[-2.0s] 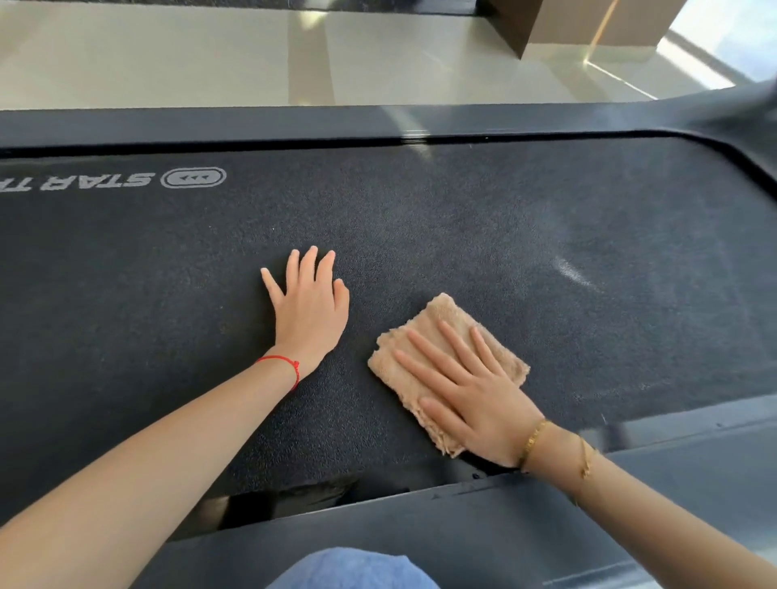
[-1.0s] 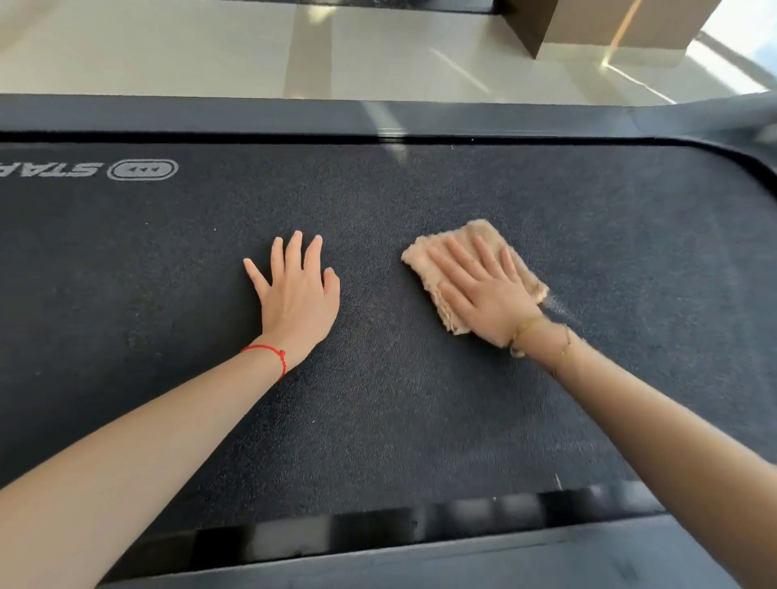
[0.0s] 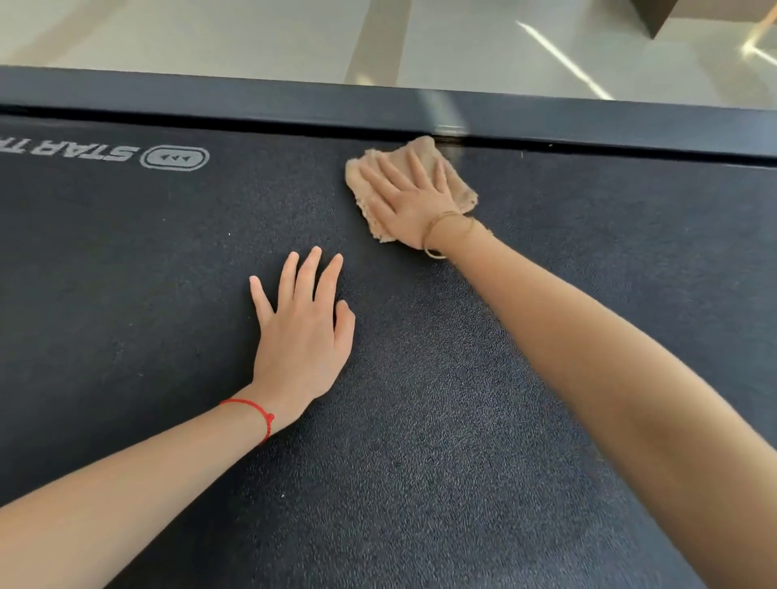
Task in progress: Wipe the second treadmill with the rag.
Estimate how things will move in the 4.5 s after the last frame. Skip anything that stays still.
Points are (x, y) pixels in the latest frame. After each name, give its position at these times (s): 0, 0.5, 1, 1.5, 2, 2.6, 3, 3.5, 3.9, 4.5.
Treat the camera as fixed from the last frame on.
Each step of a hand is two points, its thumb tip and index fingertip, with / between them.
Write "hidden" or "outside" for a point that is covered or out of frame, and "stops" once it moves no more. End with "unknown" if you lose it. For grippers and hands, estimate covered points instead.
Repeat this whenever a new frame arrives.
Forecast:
beige rag: (409, 189) (491, 267) (543, 306) (518, 521) (533, 529) (598, 565) outside (751, 415) (659, 350) (609, 196)
left hand: (339, 303)/(333, 256) (340, 302)/(334, 258) (338, 302)/(333, 259) (362, 339)/(354, 289) (374, 355)/(364, 301) (476, 354)/(477, 303) (523, 349)/(519, 298) (528, 339)/(520, 290) stops
right hand: (371, 196)/(365, 166) (452, 274)/(443, 231) (502, 312)/(493, 264) (488, 563)/(460, 481) (486, 559)/(464, 472) (541, 578)/(530, 484) (713, 482)/(723, 418) (703, 413)/(697, 355) (618, 364)/(601, 309) (571, 193)/(569, 164)

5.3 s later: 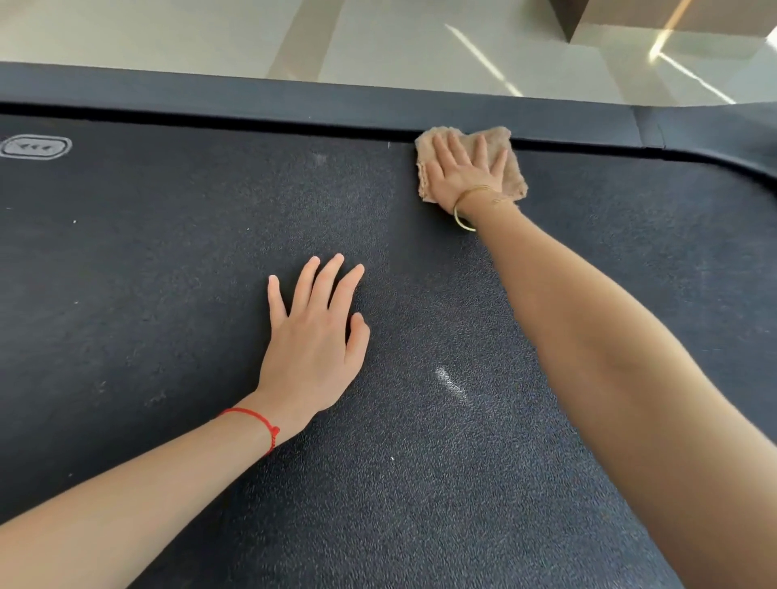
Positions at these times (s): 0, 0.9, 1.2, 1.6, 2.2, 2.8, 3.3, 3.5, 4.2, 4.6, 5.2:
beige rag: (470, 166) (481, 361) (519, 340) (560, 424) (610, 474) (617, 285) (548, 194) (579, 245) (647, 470) (672, 467) outside
left hand: (356, 313)/(355, 267) (355, 314)/(356, 269) (355, 314)/(357, 270) (354, 315)/(356, 270) (403, 327)/(401, 279) (468, 297)/(465, 251) (471, 298)/(462, 254) (468, 299)/(463, 254) (471, 298)/(467, 255) (476, 313)/(481, 270) (572, 325)/(570, 278)
right hand: (430, 162)/(438, 138) (453, 383)/(433, 326) (473, 343)/(469, 292) (512, 431)/(509, 369) (564, 485)/(554, 412) (581, 285)/(579, 244) (510, 191)/(512, 161) (547, 248)/(543, 209) (606, 489)/(588, 414) (619, 466)/(612, 398) outside

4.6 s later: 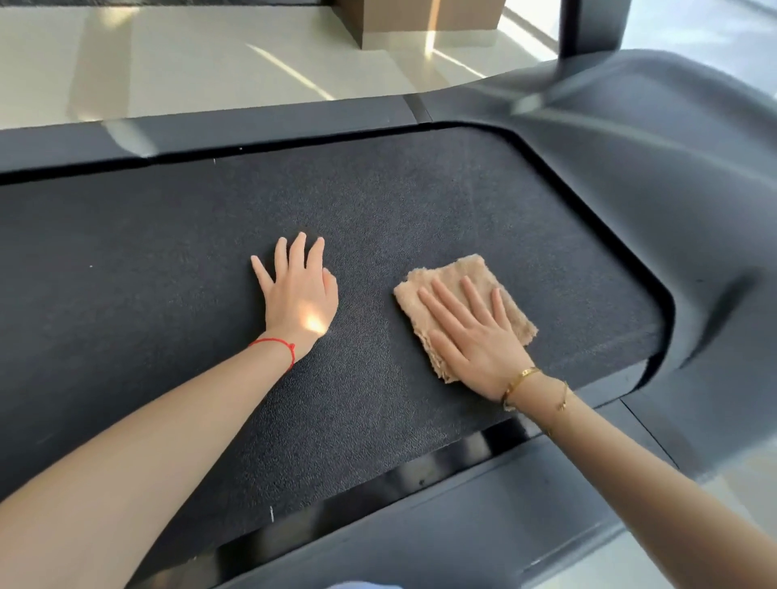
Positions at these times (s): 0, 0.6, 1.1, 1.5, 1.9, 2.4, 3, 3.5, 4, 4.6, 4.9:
beige rag: (463, 317) (579, 283) (542, 236) (473, 156) (460, 170) (422, 163) (482, 222) (534, 234) (588, 277) (558, 271) (496, 283)
left hand: (321, 269)/(315, 237) (390, 255)/(380, 223) (390, 245)/(377, 217) (391, 247)/(375, 217) (394, 244)/(375, 218) (395, 244)/(376, 219) (391, 248)/(378, 218) (389, 267)/(375, 234) (389, 278)/(374, 246) (388, 280)/(374, 247) (388, 272)/(376, 238)
right hand: (434, 330)/(422, 291) (544, 281)/(546, 251) (514, 234)/(510, 210) (447, 157)/(445, 139) (440, 176)/(431, 153) (396, 166)/(387, 145) (458, 229)/(445, 201) (504, 237)/(499, 211) (555, 281)/(552, 249) (527, 273)/(522, 242) (469, 295)/(455, 260)

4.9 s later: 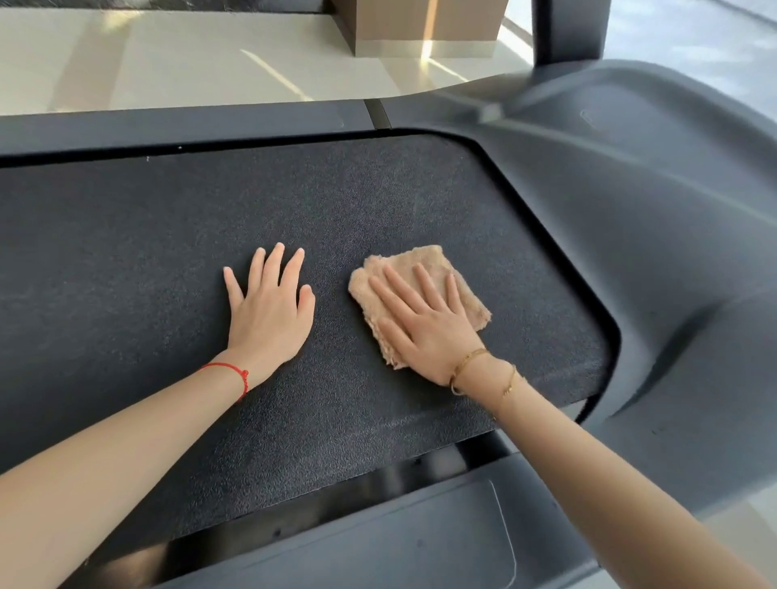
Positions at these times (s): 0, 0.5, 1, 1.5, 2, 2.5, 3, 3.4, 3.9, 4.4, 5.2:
beige rag: (418, 305) (450, 186) (387, 161) (408, 241) (475, 260) (528, 329) (395, 328) (293, 342) (303, 261) (248, 339) (67, 348)
left hand: (302, 286)/(296, 248) (316, 264)/(305, 229) (318, 263)/(306, 230) (317, 266)/(308, 231) (316, 270)/(305, 235) (296, 314)/(289, 272) (220, 349)/(216, 304) (114, 385)/(99, 339) (98, 393)/(80, 347) (68, 412)/(54, 359) outside
right hand: (385, 316)/(375, 276) (421, 186)/(424, 166) (356, 163)/(355, 143) (381, 248)/(372, 218) (442, 264)/(440, 233) (492, 336)/(492, 292) (364, 343)/(348, 299) (258, 370)/(236, 324) (265, 274)/(263, 236) (226, 367)/(195, 326) (32, 382)/(2, 338)

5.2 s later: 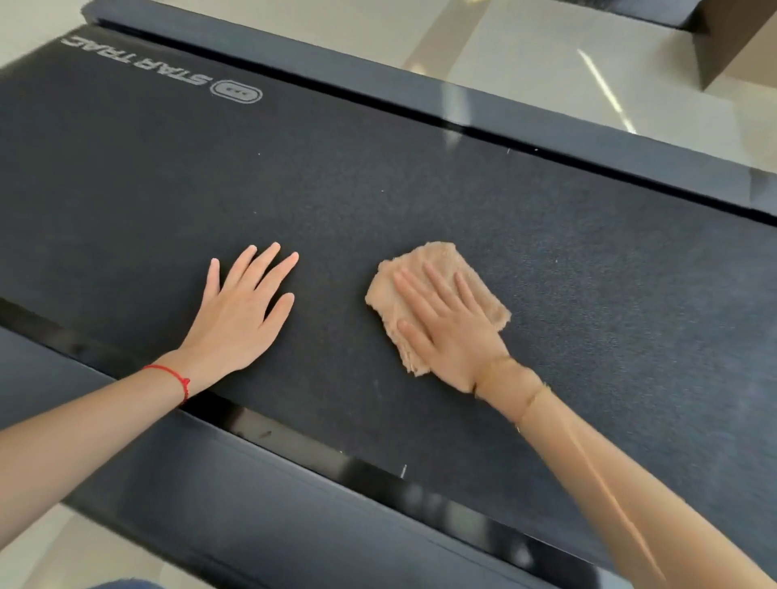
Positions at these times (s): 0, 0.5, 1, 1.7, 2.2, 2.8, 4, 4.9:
beige rag: (435, 306) (353, 309) (360, 226) (303, 247) (238, 160) (234, 116) (61, 244) (63, 150)
left hand: (284, 293)/(289, 252) (198, 257)/(199, 220) (189, 260)/(190, 223) (187, 256)/(189, 217) (137, 219)/(138, 185) (143, 223)/(144, 188) outside outside
right hand: (407, 318)/(401, 274) (321, 329)/(320, 284) (322, 228)/(341, 197) (271, 257)/(283, 219) (203, 168)/(212, 139) (202, 115)/(221, 95) (14, 262)/(35, 217) (32, 159)/(61, 119)

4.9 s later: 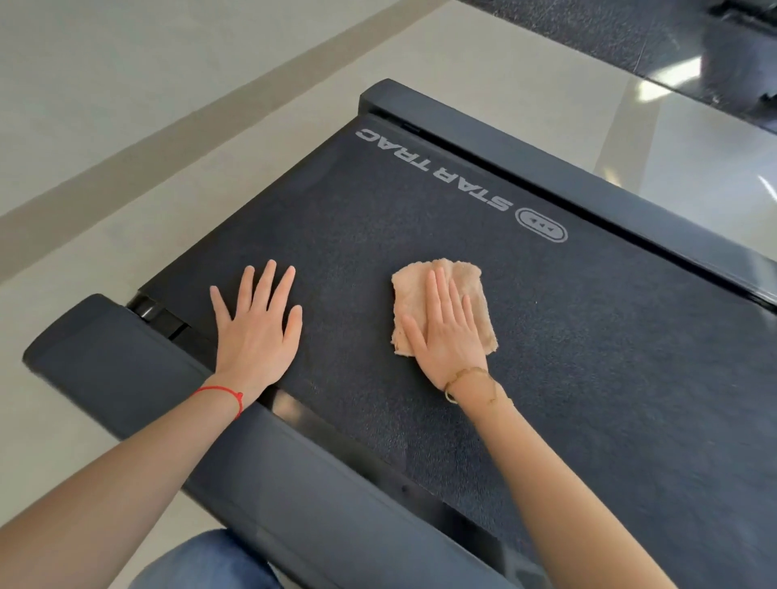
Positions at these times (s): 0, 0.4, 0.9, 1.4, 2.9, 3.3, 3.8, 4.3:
beige rag: (442, 307) (467, 307) (454, 292) (372, 210) (369, 291) (417, 401) (411, 404) (398, 414)
left hand: (293, 307)/(285, 267) (294, 309)/(286, 269) (292, 310)/(286, 273) (295, 304)/(286, 270) (294, 311)/(287, 273) (308, 332)/(301, 293) (335, 406)/(333, 367) (314, 427)/(314, 393)
right hand: (411, 312)/(438, 271) (434, 314)/(459, 273) (420, 296)/(445, 258) (342, 209)/(365, 184) (337, 307)/(350, 263) (383, 424)/(393, 366) (412, 407)/(455, 359) (414, 396)/(426, 388)

